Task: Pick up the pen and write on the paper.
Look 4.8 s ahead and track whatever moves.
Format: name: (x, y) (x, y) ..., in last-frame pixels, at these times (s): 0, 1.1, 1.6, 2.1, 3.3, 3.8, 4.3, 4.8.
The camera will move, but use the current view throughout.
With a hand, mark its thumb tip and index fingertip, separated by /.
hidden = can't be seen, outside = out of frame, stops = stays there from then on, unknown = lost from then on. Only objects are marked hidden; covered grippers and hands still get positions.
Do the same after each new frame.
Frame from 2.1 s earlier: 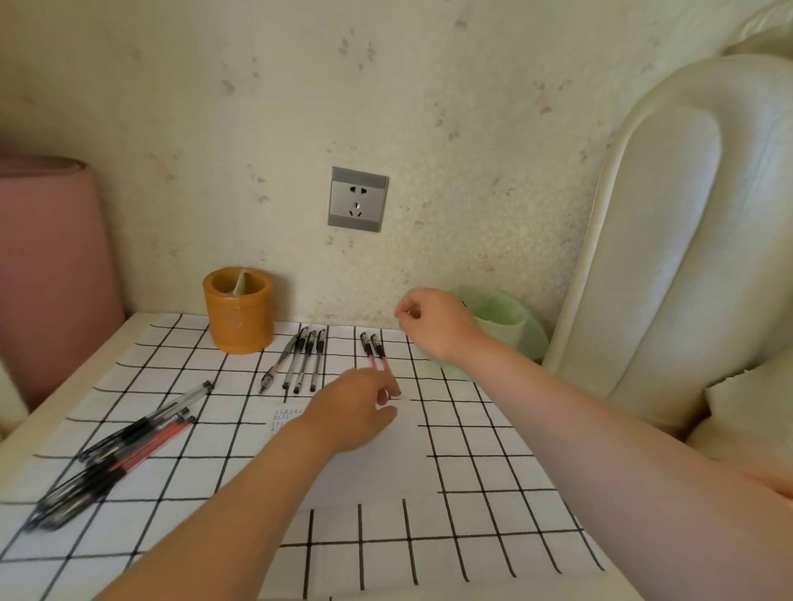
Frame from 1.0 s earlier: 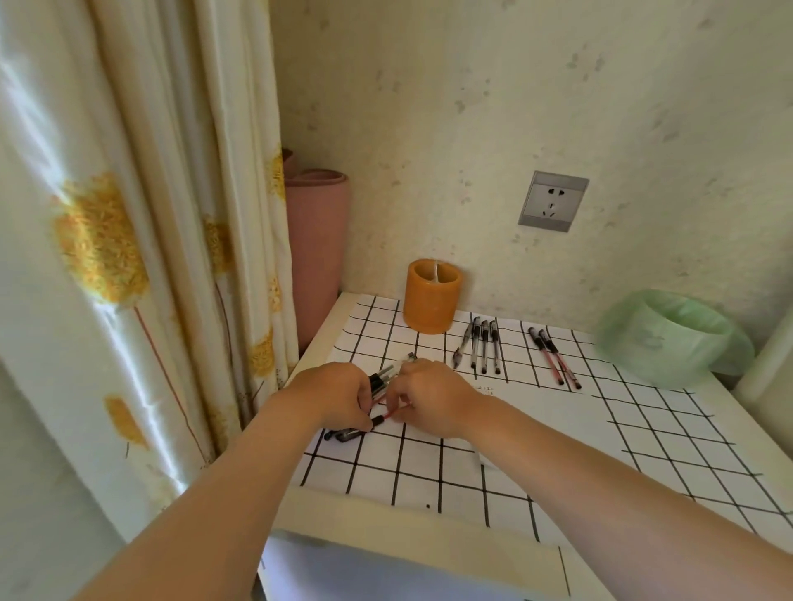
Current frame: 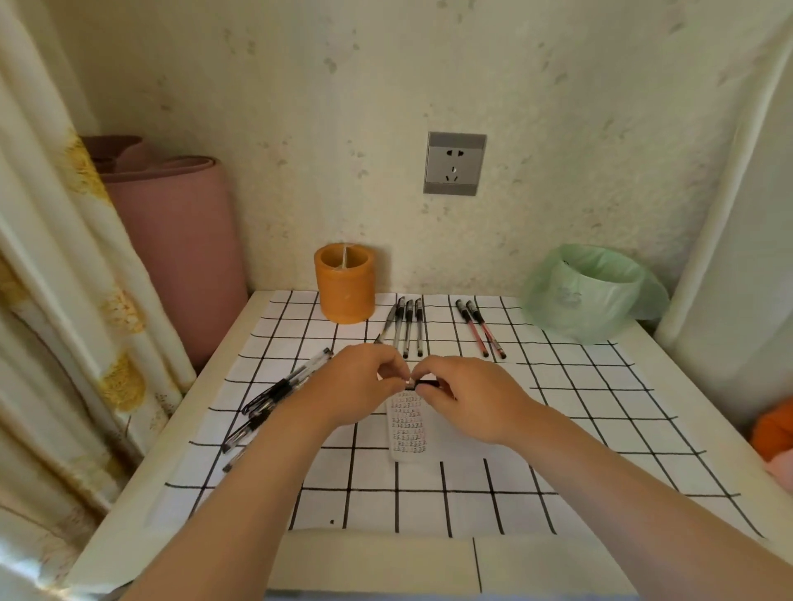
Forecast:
red gel pen with black grip: (436, 384) hidden (452, 389) (446, 433) (450, 439) stops
clear pen cap with black clip: (408, 384) (391, 406) (389, 412) (386, 417) stops
left hand: (405, 380)/(410, 377) (387, 400)/(394, 397) (398, 420)/(397, 378) (397, 440)/(402, 381) stops
right hand: (417, 383)/(411, 374) (449, 382)/(420, 378) (430, 406)/(406, 405) (405, 454)/(409, 449) (410, 456)/(418, 451) stops

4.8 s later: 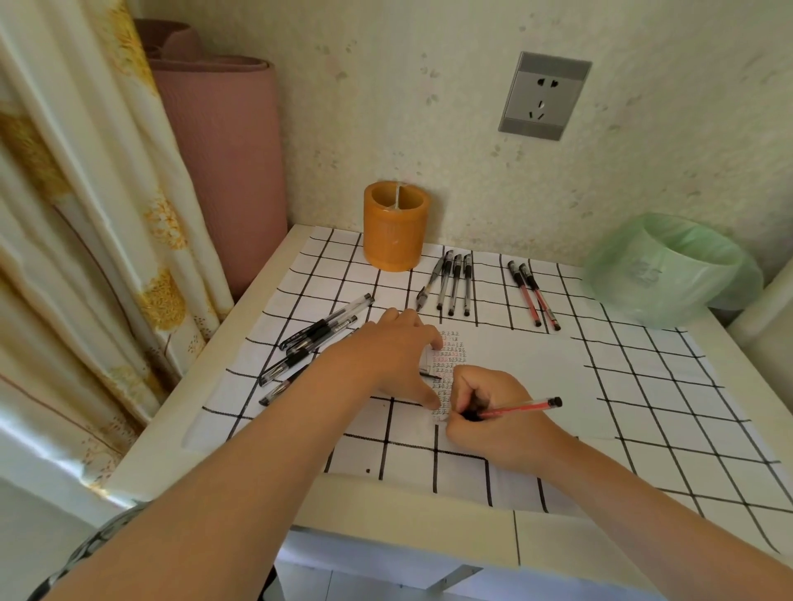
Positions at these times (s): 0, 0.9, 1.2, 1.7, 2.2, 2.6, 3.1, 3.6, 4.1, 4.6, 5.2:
red gel pen with black grip: (503, 410) (508, 343) (512, 352) (510, 353) (515, 351) (507, 364) (506, 371) (519, 294) (574, 294) stops
clear pen cap with black clip: (429, 375) (434, 349) (438, 347) (438, 347) (441, 347) (459, 364) (467, 305) (474, 256) (546, 273) hidden hidden
left hand: (439, 403)/(444, 338) (437, 353)/(440, 340) (444, 354)/(446, 337) (446, 354)/(449, 339) (452, 354)/(452, 340) (475, 379)/(468, 365) (477, 375)/(476, 375) (456, 286)/(438, 257) (513, 391)/(510, 339) (490, 357)/(489, 322) (313, 391)/(303, 366)
right hand: (453, 421)/(464, 415) (484, 345)/(484, 319) (482, 354)/(473, 344) (480, 355)/(469, 347) (488, 352)/(475, 346) (463, 384)/(478, 381) (442, 386)/(469, 370) (532, 321)/(519, 313) (587, 327)/(573, 322) (527, 300)/(511, 295) (362, 369)/(320, 347)

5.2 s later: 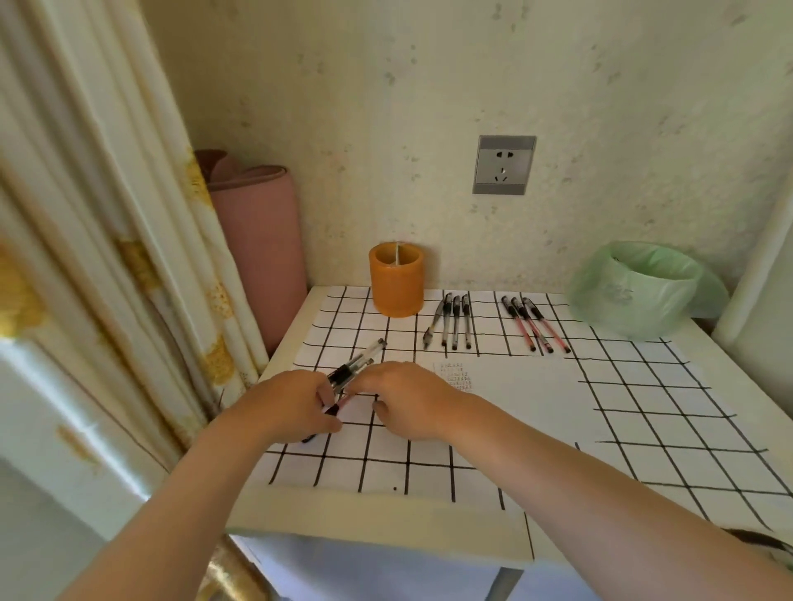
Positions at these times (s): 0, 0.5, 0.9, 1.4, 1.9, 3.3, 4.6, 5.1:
red gel pen with black grip: (337, 405) (364, 416) (420, 378) (458, 381) (503, 388) (508, 421) stops
clear pen cap with black clip: hidden hidden hidden hidden (462, 385) (443, 402) stops
left hand: (342, 424)/(332, 404) (344, 428)/(346, 424) (406, 377)/(401, 376) (445, 380)/(441, 375) (465, 385)/(466, 381) (457, 423)/(457, 374) stops
right hand: (382, 401)/(344, 387) (370, 416)/(366, 408) (403, 384)/(412, 390) (441, 383)/(453, 395) (473, 386)/(468, 378) (471, 435)/(475, 433) (471, 442)/(478, 437) (468, 442)/(473, 440)

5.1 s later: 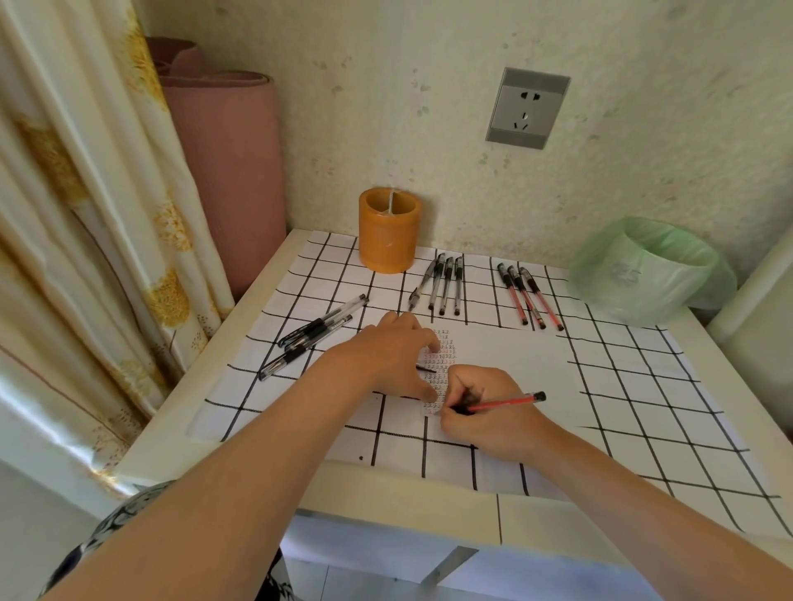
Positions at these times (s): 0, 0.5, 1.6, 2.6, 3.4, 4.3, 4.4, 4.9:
red gel pen with black grip: (491, 404) (490, 400) (474, 360) (480, 377) (512, 286) (498, 296) stops
clear black gel pen: (316, 330) (316, 330) (316, 330) (316, 330) (316, 330) (316, 330) (316, 330) (337, 347)
clear pen cap with black clip: (425, 369) (424, 369) (429, 360) hidden (502, 262) hidden hidden hidden
left hand: (437, 394)/(441, 341) (437, 394)/(441, 341) (423, 363)/(427, 350) (474, 382)/(467, 379) (380, 325)/(378, 296) (314, 351)/(307, 332) (302, 352)/(303, 335) (311, 350)/(316, 343)
right hand: (446, 415)/(451, 414) (449, 415)/(457, 410) (465, 363)/(457, 356) (440, 383)/(487, 389) (529, 313)/(521, 316) (372, 324)/(351, 309) (353, 337)/(325, 323) (347, 346)/(342, 341)

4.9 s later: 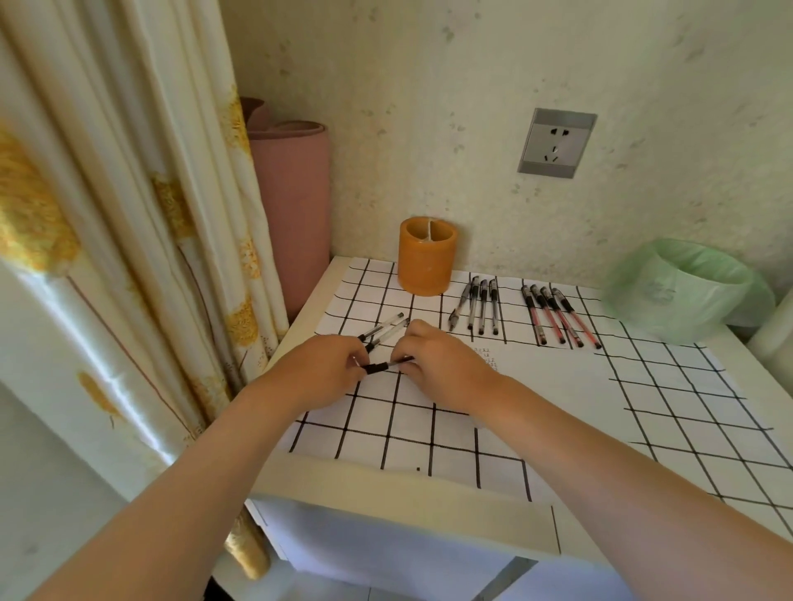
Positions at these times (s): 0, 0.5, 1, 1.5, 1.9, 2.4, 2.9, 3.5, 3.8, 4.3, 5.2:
clear black gel pen: (389, 364) (457, 358) (506, 384) (528, 380) (532, 379) (544, 384) (550, 412) (546, 418) stops
left hand: (364, 367)/(368, 361) (440, 361)/(438, 355) (483, 384)/(486, 381) (462, 369)/(466, 358) (466, 380)/(466, 369) (473, 407)/(473, 352) (489, 410)/(476, 346) stops
right hand: (398, 364)/(391, 359) (447, 361)/(448, 367) (486, 383)/(493, 396) (526, 378)/(512, 377) (507, 385)/(491, 367) (504, 406)/(500, 402) (502, 422)/(511, 421) (498, 423)/(508, 423) (500, 424)/(510, 422) (500, 425)/(508, 425) (502, 432)/(514, 427)

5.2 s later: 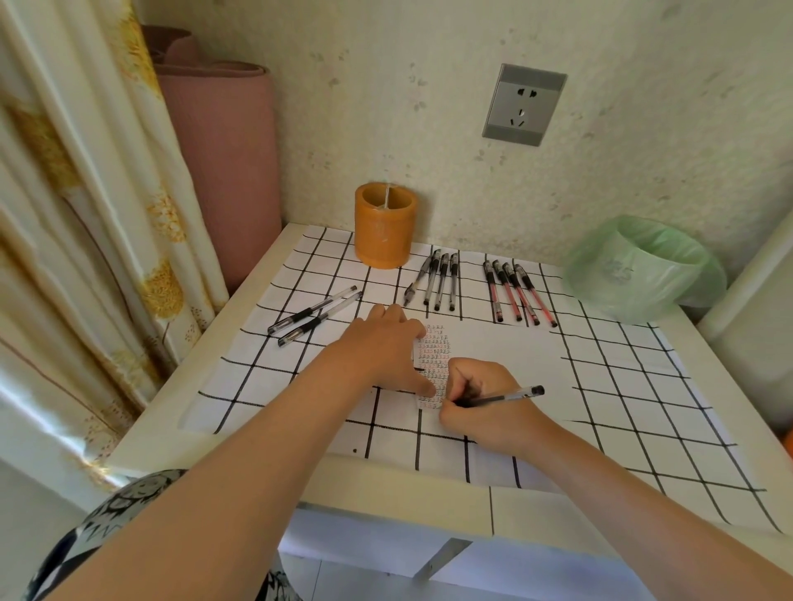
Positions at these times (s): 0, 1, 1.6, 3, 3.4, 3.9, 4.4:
clear black gel pen: (491, 399) (474, 341) (474, 356) (455, 299) (472, 281) (454, 264) (451, 287)
left hand: (435, 389)/(427, 325) (416, 336)/(418, 347) (427, 347)/(430, 357) (397, 301)/(389, 264) (342, 322)/(351, 297) (325, 325)/(341, 302) (289, 335)/(297, 323)
right hand: (447, 412)/(458, 407) (468, 347)/(464, 323) (457, 359)/(446, 349) (471, 326)/(464, 321) (489, 311)/(483, 321) (444, 293)/(434, 292) (352, 339)/(321, 314)

